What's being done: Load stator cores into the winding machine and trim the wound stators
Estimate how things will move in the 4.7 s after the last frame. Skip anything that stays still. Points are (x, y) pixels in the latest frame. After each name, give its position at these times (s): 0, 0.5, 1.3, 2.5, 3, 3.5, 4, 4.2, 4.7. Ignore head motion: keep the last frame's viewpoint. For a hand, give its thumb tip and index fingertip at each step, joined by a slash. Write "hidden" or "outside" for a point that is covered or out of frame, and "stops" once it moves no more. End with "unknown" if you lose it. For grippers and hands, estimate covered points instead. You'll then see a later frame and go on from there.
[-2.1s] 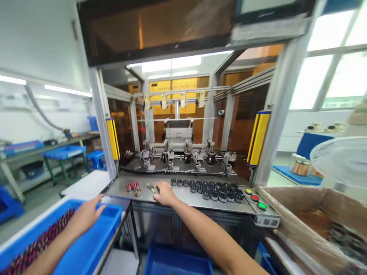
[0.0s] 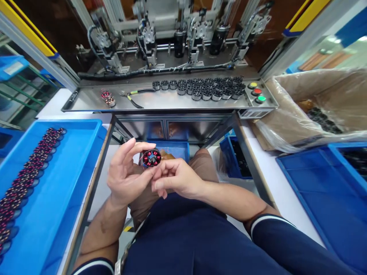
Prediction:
red-wound stator: (152, 158) (149, 156) (156, 162) (158, 165) (156, 166) (158, 170) (150, 164) stops
left hand: (158, 163)/(132, 139) (158, 166)/(133, 132) (161, 173)/(145, 139) (168, 171)/(157, 154) (165, 172)/(155, 155) (165, 176)/(156, 161) (160, 170)/(149, 154) (159, 170)/(147, 152) (162, 170)/(150, 153)
right hand: (151, 187)/(155, 181) (166, 188)/(164, 181) (175, 185)/(178, 174) (165, 168)/(170, 164) (165, 156)/(170, 163) (161, 161)/(167, 166) (162, 169)/(165, 159) (161, 167)/(166, 169) (165, 168)/(168, 171)

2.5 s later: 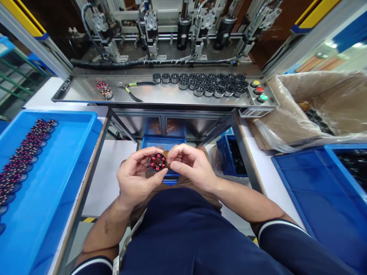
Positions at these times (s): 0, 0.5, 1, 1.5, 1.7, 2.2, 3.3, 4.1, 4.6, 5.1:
red-wound stator: (157, 162) (155, 163) (157, 167) (150, 161) (148, 159) (151, 161) (152, 165) (149, 167) (157, 169) (159, 166)
left hand: (169, 168)/(157, 150) (165, 169)/(155, 151) (164, 173)/(156, 157) (160, 167)/(149, 150) (159, 167)/(146, 148) (162, 167)/(150, 149) (162, 169)/(150, 153) (161, 172)/(149, 152) (164, 178)/(164, 160) (172, 177)/(160, 153)
right hand: (166, 166)/(171, 160) (166, 153)/(170, 159) (163, 158)/(168, 163) (163, 166)/(166, 155) (162, 164)/(166, 166) (166, 166)/(169, 168) (165, 160)/(168, 167) (162, 177)/(160, 180) (161, 190)/(156, 182) (174, 173)/(168, 178)

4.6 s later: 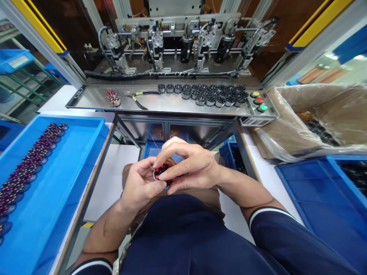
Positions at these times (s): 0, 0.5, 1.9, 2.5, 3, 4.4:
red-wound stator: (161, 173) (163, 170) (160, 158) (163, 163) (164, 166) (165, 167)
left hand: (167, 182)/(168, 165) (175, 181)/(164, 158) (149, 175)/(149, 152) (163, 170)/(162, 156) (172, 174)/(158, 158) (167, 186)/(160, 173)
right hand: (165, 193)/(160, 185) (177, 177)/(171, 182) (170, 152)/(172, 160) (170, 163)/(170, 167) (171, 155)/(174, 166) (170, 155)/(173, 164)

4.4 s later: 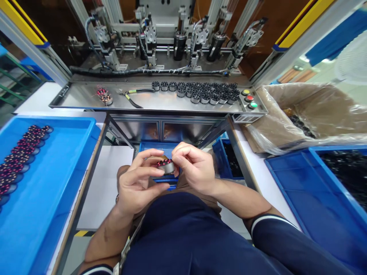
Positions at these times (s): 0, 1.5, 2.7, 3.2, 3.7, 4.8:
red-wound stator: (166, 167) (167, 168) (170, 168) (172, 163) (171, 156) (165, 147)
left hand: (169, 186)/(163, 173) (147, 155)/(172, 160) (161, 144)/(179, 166) (156, 147)/(179, 160) (174, 174)/(162, 140) (168, 160)/(157, 150)
right hand: (172, 155)/(174, 163) (173, 163)/(174, 167) (180, 159)/(180, 164) (181, 153)/(182, 160) (184, 143)/(184, 154) (174, 154)/(170, 165)

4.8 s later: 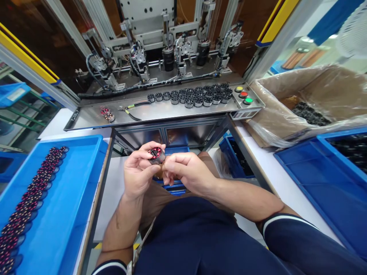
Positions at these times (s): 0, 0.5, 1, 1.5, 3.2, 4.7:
green and black wire cutters: (130, 109) (130, 109) (130, 109) (130, 109) (128, 110) (169, 184)
red-wound stator: (157, 155) (166, 164) (164, 163) (165, 160) (109, 178) (144, 167)
left hand: (161, 167)/(151, 159) (167, 176)/(158, 149) (171, 172)/(162, 153) (168, 166)/(168, 154) (117, 182)/(105, 171) (150, 173)/(141, 158)
right hand: (163, 161)/(164, 171) (165, 175)/(165, 158) (174, 164)/(176, 167) (186, 157)/(186, 150) (133, 116)/(132, 106) (172, 196)/(159, 174)

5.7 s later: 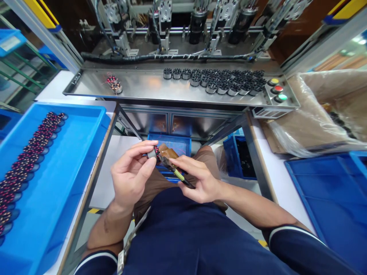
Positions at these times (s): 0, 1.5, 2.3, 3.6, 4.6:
green and black wire cutters: (178, 174) (182, 156) (183, 173) (189, 161) (168, 130)
red-wound stator: (153, 153) (158, 152) (153, 152) (134, 156) (130, 155)
left hand: (155, 157)/(153, 148) (157, 155)/(155, 141) (152, 158)/(142, 143) (124, 161)/(135, 132) (126, 163)/(122, 141)
right hand: (179, 181)/(168, 159) (178, 166)/(172, 145) (187, 193)/(171, 160) (188, 173)/(181, 154) (166, 139)/(159, 117)

